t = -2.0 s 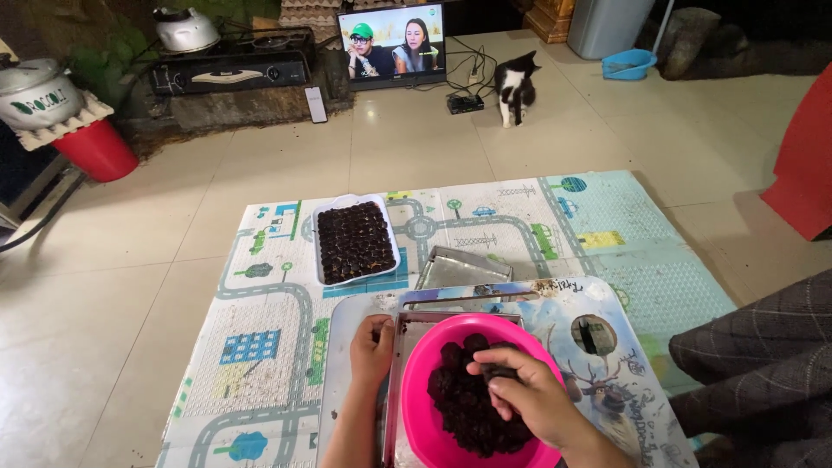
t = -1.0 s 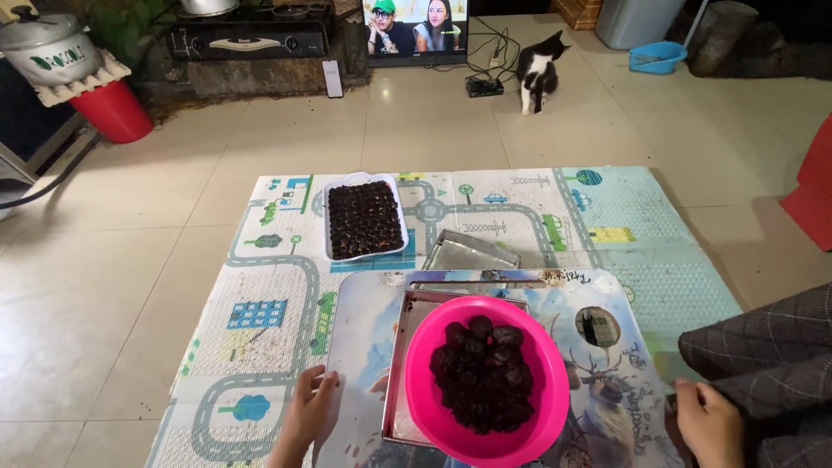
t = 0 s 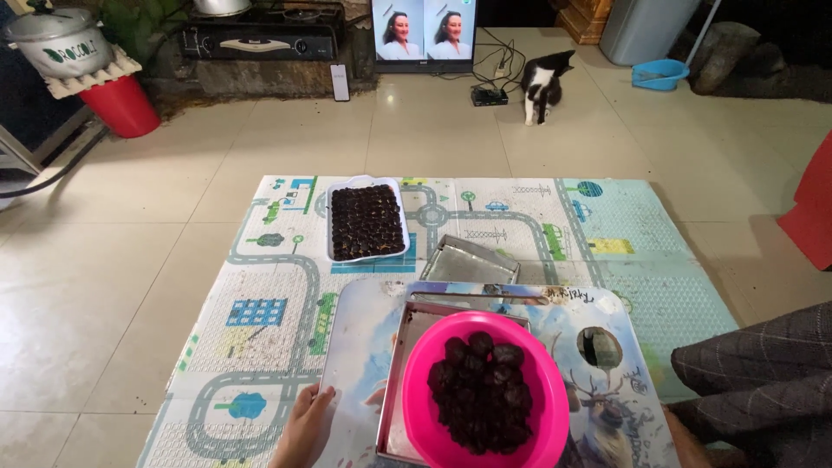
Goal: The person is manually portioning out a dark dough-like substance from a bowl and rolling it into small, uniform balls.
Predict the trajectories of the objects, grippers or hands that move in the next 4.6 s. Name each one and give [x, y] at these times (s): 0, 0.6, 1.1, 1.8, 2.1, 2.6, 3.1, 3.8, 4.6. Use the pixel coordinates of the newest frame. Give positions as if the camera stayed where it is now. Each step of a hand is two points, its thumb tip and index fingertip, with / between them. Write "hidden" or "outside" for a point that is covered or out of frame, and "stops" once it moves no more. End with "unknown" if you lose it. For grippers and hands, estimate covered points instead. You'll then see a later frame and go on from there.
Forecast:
dark dough ball: hidden [666, 414] [596, 400] [474, 377] [492, 381] [477, 370] [502, 386] [493, 374] [506, 386]
left hand: [326, 391]/[333, 392] [393, 378]/[389, 351] [354, 354]/[378, 345] [376, 360]/[391, 355] stops

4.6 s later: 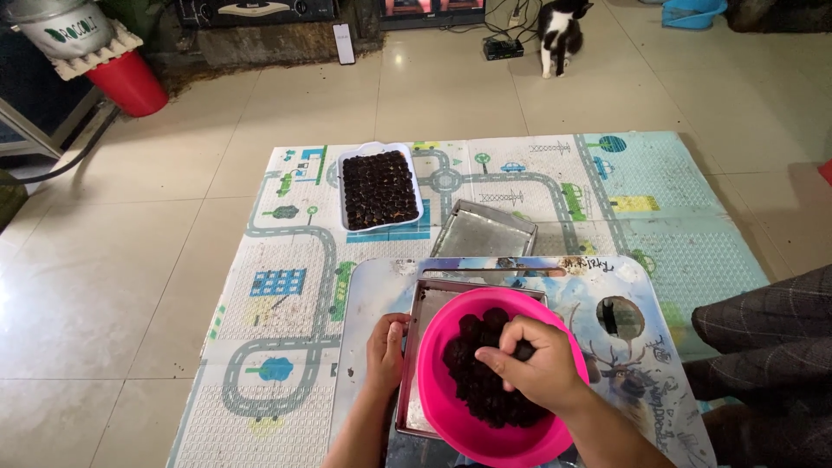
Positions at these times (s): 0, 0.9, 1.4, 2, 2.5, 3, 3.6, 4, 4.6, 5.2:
dark dough ball: [523, 350] [506, 349] [512, 356] [537, 359] [529, 365] [525, 357] [520, 348] [540, 360] [520, 355] [532, 374]
left hand: [397, 326]/[409, 321] [400, 326]/[409, 322] [401, 327]/[410, 323] [403, 328]/[407, 322] [404, 330]/[407, 322] [406, 319]/[403, 307] [415, 195]/[381, 166] [408, 285]/[406, 278] [411, 284]/[411, 278] [410, 284]/[382, 255]
right hand: [483, 358]/[509, 358] [485, 366]/[481, 324] [501, 363]/[484, 355] [519, 368]/[518, 366] [536, 370]/[510, 354] [547, 378]/[556, 396] [521, 367]/[516, 333] [528, 369]/[522, 367] [512, 369]/[504, 335] [508, 370]/[521, 380]

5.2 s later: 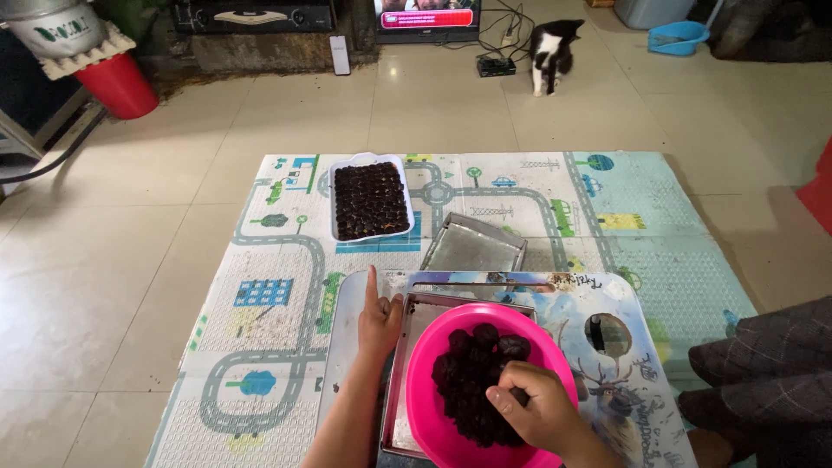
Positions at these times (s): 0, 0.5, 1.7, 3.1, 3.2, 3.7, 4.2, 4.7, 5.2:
dark dough ball: [517, 396] [502, 390] [529, 406] [498, 364] [516, 371] [546, 377] hidden hidden hidden
left hand: [397, 300]/[368, 270] [397, 300]/[369, 270] [515, 327]/[536, 264] [361, 294]/[376, 285] [361, 294]/[376, 284] [360, 292]/[375, 282] [351, 269]/[367, 258] [353, 261]/[367, 250] [357, 282]/[371, 271]
right hand: [494, 392]/[506, 403] [493, 399]/[481, 382] [506, 404]/[523, 418] [495, 378]/[488, 354] [508, 381]/[494, 368] [526, 379]/[530, 391] [487, 368]/[481, 346] [463, 397]/[459, 374] [469, 404]/[464, 388]

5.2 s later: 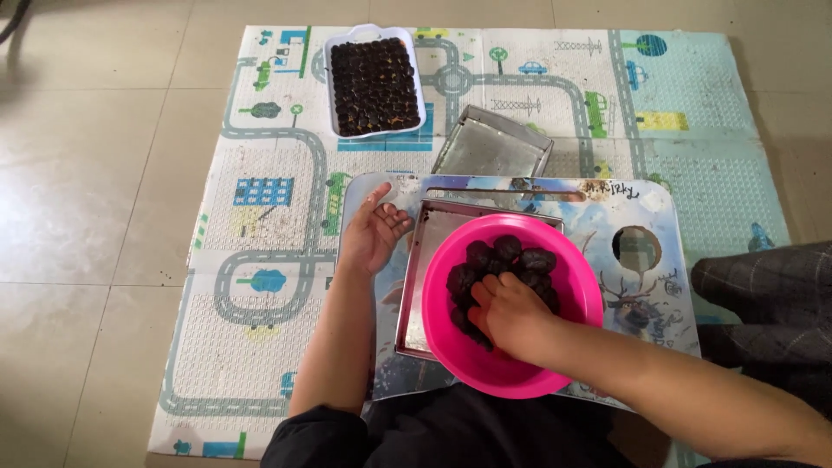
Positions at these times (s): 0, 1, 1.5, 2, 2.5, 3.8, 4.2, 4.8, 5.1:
dark dough ball: hidden hidden hidden [491, 334] [533, 303] [521, 308] [551, 300] [534, 302] [533, 307]
right hand: [489, 330]/[484, 314] [484, 344]/[482, 328] [489, 338]/[488, 329] [507, 354]/[476, 313] [519, 325]/[540, 286] [528, 325]/[517, 275] [543, 315]/[525, 287] [535, 328]/[519, 279] [541, 318]/[524, 289]

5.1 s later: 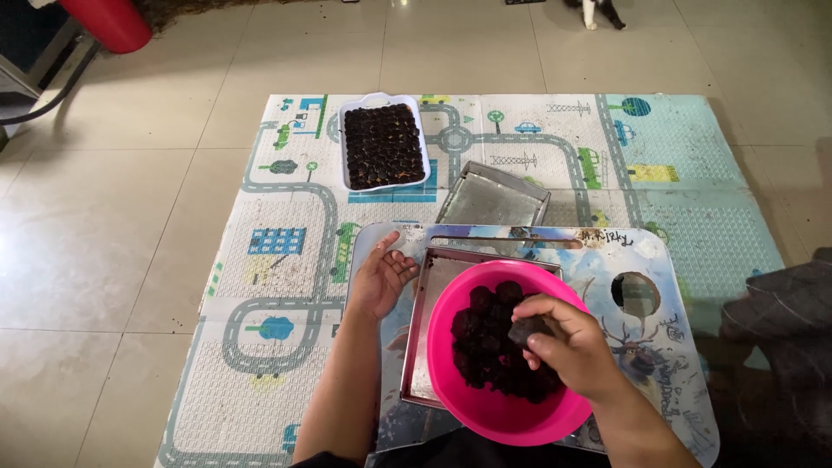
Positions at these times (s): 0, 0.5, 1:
dark dough ball: [529, 333] [556, 352] [531, 327]
right hand: [537, 343]/[520, 316] [561, 338]/[548, 349] [525, 338]/[524, 312]

